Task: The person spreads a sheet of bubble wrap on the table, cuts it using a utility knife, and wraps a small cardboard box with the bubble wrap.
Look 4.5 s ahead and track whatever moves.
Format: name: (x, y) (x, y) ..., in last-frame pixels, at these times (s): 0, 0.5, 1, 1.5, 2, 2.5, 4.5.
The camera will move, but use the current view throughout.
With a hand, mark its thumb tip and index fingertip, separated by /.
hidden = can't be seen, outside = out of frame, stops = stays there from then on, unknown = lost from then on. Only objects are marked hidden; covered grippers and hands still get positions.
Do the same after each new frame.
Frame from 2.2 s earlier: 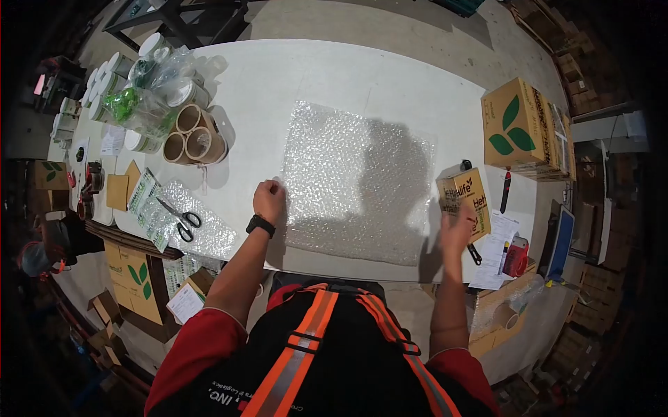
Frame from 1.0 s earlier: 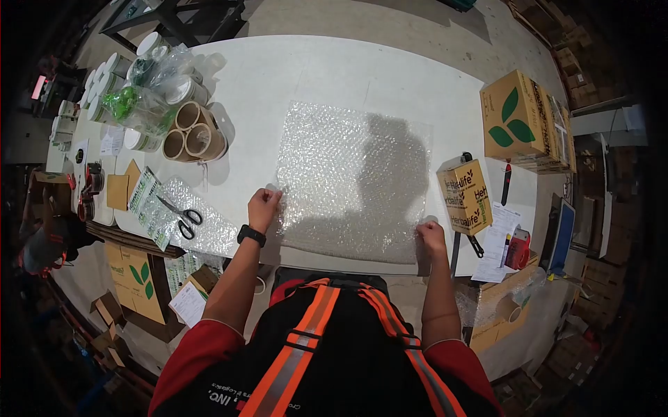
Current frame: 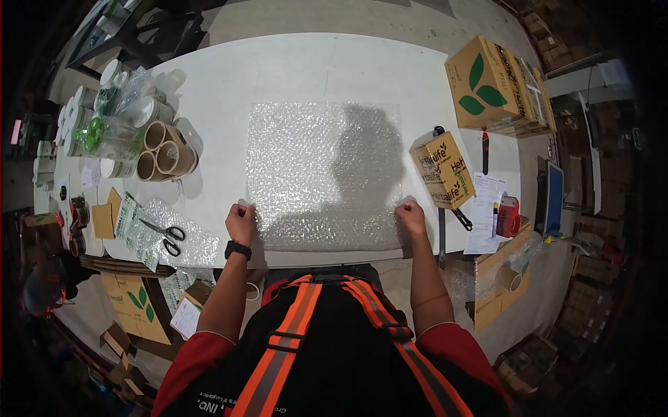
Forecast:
large square bubble wrap sheet: (325, 175) (325, 175) (318, 175) (311, 172) (326, 175) hidden (318, 144)
left hand: (251, 206)/(246, 213) (260, 207)/(248, 202) (294, 213)/(277, 192) (285, 229)/(269, 204) (286, 230)/(271, 204) unknown
right hand: (397, 208)/(399, 210) (398, 206)/(401, 208) (321, 223)/(323, 202) (356, 235)/(363, 208) (381, 234)/(397, 211) unknown

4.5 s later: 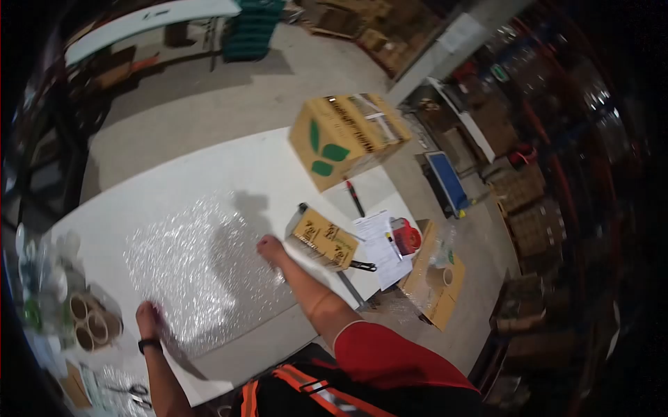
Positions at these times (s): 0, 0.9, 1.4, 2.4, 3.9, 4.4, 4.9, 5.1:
large square bubble wrap sheet: (209, 271) (206, 280) (200, 284) (211, 297) (218, 300) stops
small Herbalife cardboard box: (324, 240) (324, 240) (324, 240) (252, 255) (201, 304) stops
left hand: (150, 304)/(153, 310) (154, 318)/(157, 323) (186, 322)/(162, 311) (233, 346)/(207, 331) (221, 374)/(217, 365) (166, 330)/(177, 327) (173, 328)/(180, 325) (200, 361)/(189, 355)
right hand: (257, 248)/(260, 246) (267, 259)/(271, 262) (248, 296)/(248, 274) (274, 280)/(260, 244) (270, 353)/(258, 341) (237, 291)/(231, 297) (240, 290)/(233, 295) (261, 330)/(260, 318)

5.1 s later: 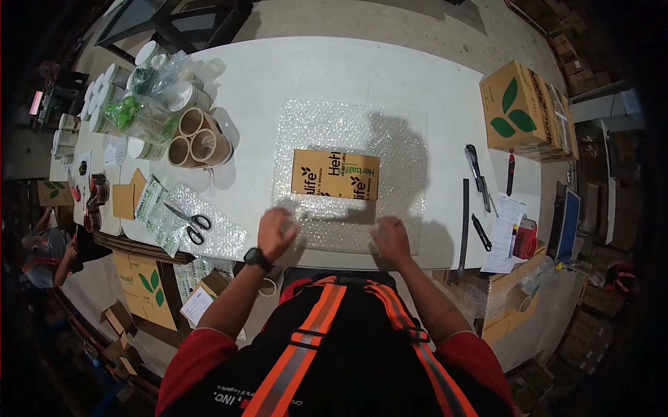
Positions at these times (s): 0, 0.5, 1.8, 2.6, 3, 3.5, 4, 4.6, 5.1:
large square bubble wrap sheet: (350, 179) (349, 177) (350, 163) (352, 159) (348, 159) (355, 159) (352, 160) (345, 176) (350, 174)
left hand: (294, 223)/(288, 212) (291, 228)/(290, 221) (292, 197)/(289, 194) (296, 171)/(294, 170) (296, 170)/(295, 167) (327, 103)/(324, 94) (327, 125)/(330, 120) (324, 185)/(325, 172) (325, 188)/(325, 176)
right hand: (375, 229)/(380, 218) (376, 240)/(379, 229) (393, 204)/(396, 201) (350, 188)/(353, 177) (348, 179)/(352, 174) (347, 177)/(352, 171) (349, 178)/(353, 173) (349, 180)/(355, 175) (367, 190)/(370, 177)

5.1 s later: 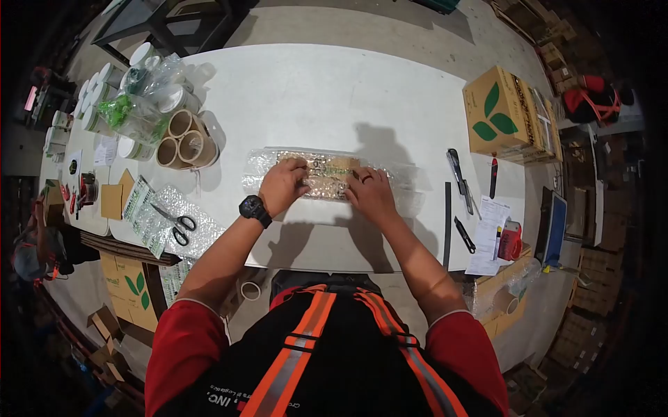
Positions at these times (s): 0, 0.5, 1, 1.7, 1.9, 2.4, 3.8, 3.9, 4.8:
left hand: (306, 189)/(306, 176) (305, 179)/(303, 176) (306, 177)/(306, 168) (304, 176)/(307, 164) (305, 176)/(306, 165) (305, 176)/(308, 166) (310, 176)/(316, 167) (310, 176)/(316, 168) (304, 213)/(304, 201)
right hand: (348, 191)/(350, 178) (350, 184)/(354, 180) (351, 181)/(354, 180) (346, 183)/(354, 180) (349, 182)/(356, 179) (350, 182)/(356, 179) (353, 179)/(356, 177) (353, 179)/(355, 178) (351, 212)/(355, 207)

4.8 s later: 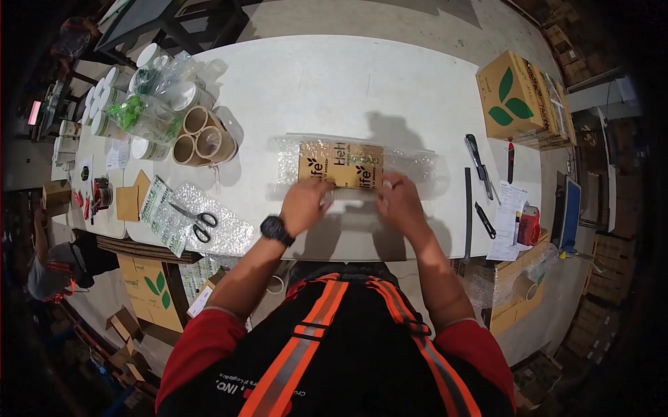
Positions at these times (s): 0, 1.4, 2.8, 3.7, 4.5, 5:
left hand: (330, 203)/(330, 191) (313, 222)/(308, 219) outside/(463, 405) (341, 305)/(341, 309) (315, 291)/(314, 297) (281, 224)/(270, 222)
right hand: (377, 200)/(381, 195) (352, 190)/(345, 149) (416, 260)/(424, 236) (427, 265)/(432, 240) (422, 238)/(427, 222) (407, 200)/(415, 187)

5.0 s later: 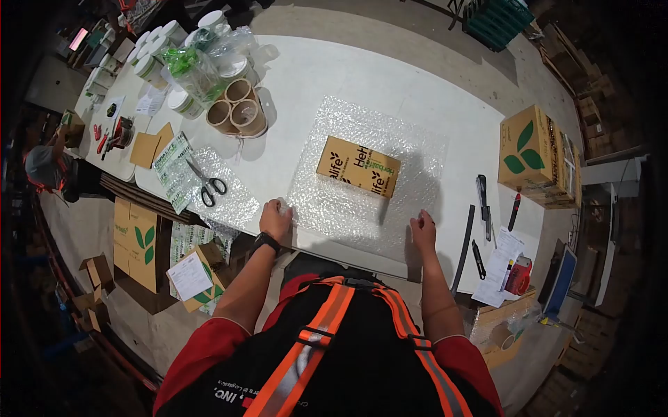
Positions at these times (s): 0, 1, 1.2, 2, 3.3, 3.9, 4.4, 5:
large square bubble wrap sheet: (367, 177) (361, 187) (363, 184) (376, 188) (364, 172) (365, 187) (360, 208) (357, 204)
small Herbalife cardboard box: (358, 168) (358, 168) (358, 168) (358, 168) (358, 168) (358, 168) (358, 168) (353, 202)
left hand: (287, 208)/(278, 204) (284, 219)/(279, 220) (284, 220)/(279, 219) (371, 270)/(378, 248) (315, 204)/(309, 194) (318, 245)/(320, 239) (318, 257)/(317, 255) (311, 212)/(317, 209)
right hand: (411, 219)/(421, 209) (402, 239)/(410, 232) (424, 253)/(432, 246) (475, 275)/(481, 265) (401, 201)/(398, 196) (405, 260)/(406, 257) (407, 272)/(408, 268) (388, 214)/(381, 213)

